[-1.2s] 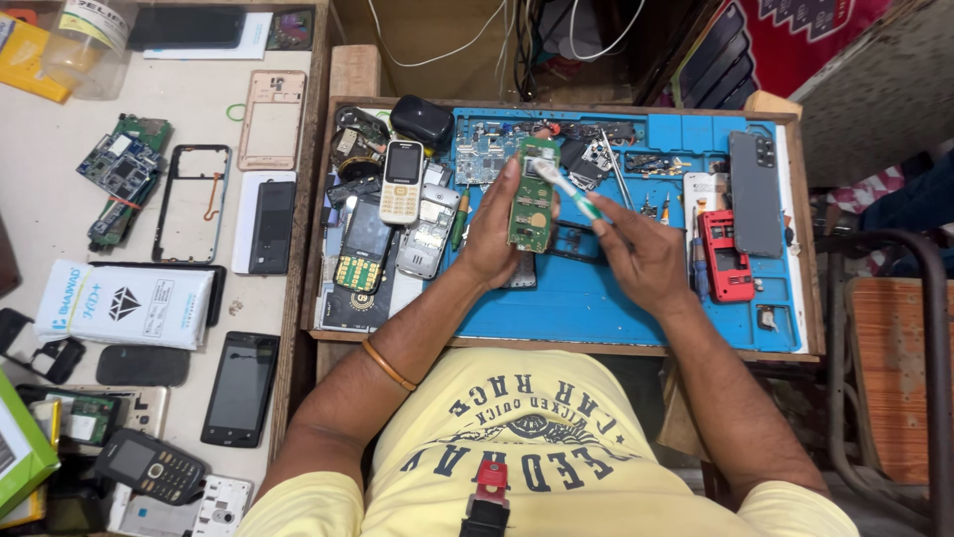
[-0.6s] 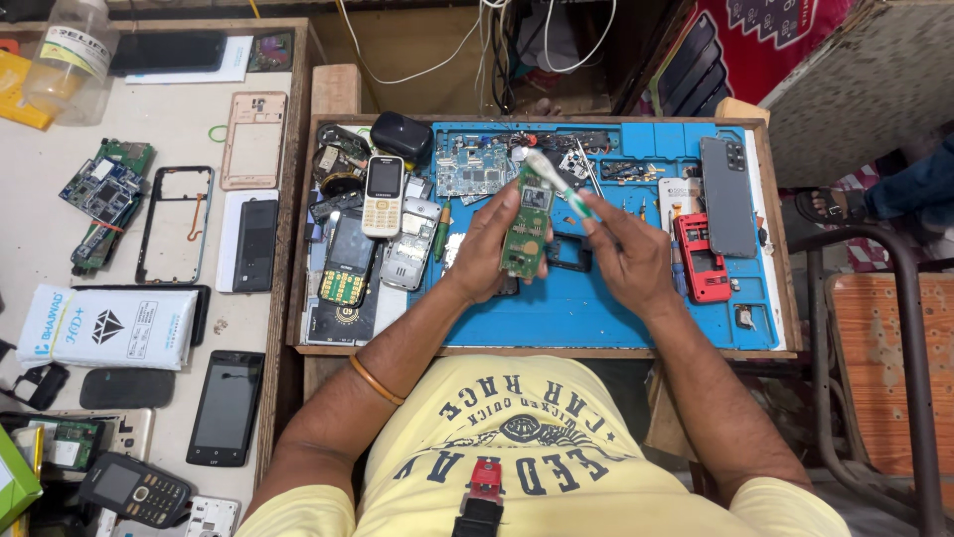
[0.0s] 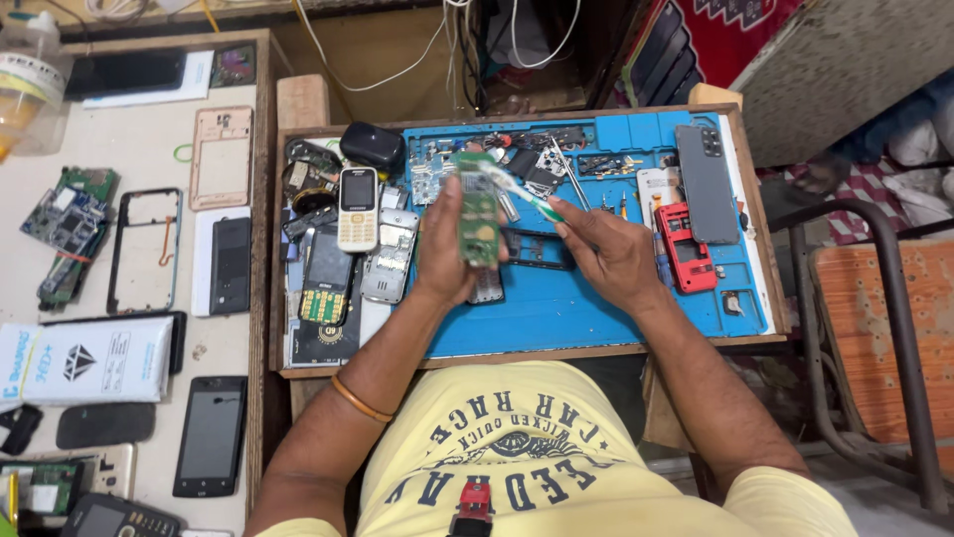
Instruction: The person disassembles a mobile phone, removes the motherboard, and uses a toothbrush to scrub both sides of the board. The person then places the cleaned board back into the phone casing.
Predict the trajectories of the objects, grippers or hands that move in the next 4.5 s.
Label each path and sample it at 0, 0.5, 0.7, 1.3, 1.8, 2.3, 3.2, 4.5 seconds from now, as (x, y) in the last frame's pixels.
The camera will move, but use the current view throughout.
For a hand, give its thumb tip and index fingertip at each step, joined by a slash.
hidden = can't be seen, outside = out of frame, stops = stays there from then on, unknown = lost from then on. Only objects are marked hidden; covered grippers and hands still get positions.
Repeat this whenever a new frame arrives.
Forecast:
green phone motherboard: (479, 212) (505, 214) (519, 237) (532, 229) (540, 246) (543, 203) (568, 213) (578, 212)
green and white toothbrush: (534, 201) (541, 199) (553, 195) (581, 172) (574, 160) (589, 165) hidden hidden
left hand: (462, 184)/(499, 176) (471, 179)/(506, 155) (492, 194)/(524, 182) (528, 225)/(545, 209) (524, 226)/(547, 245) (479, 195)/(501, 190) (535, 243)/(534, 206) (539, 255)/(540, 232)
right hand: (559, 228)/(552, 195) (564, 227)/(560, 191) (571, 221)/(569, 184) (591, 214)/(591, 174) (588, 219)/(582, 222) (591, 213)/(591, 226) (611, 218)/(601, 230) (592, 219)/(593, 241)

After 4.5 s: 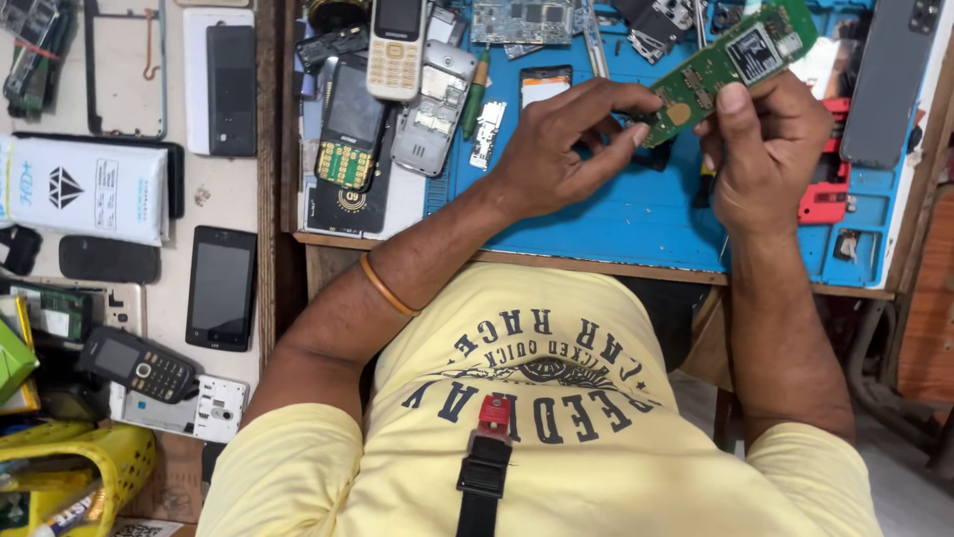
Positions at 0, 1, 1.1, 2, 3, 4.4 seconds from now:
green phone motherboard: (720, 75) (717, 82) (715, 84) (729, 77) (662, 71) (646, 67)
left hand: (641, 136)/(653, 101) (650, 151)/(645, 119) (650, 150)/(644, 129) (646, 132)/(659, 107) (644, 146)/(630, 20) (576, 38)/(593, 64)
right hand: (737, 89)/(719, 123) (722, 101)/(712, 122) (719, 102)/(712, 124) (734, 90)/(724, 120) (690, 104)/(678, 111) (697, 105)/(691, 116)

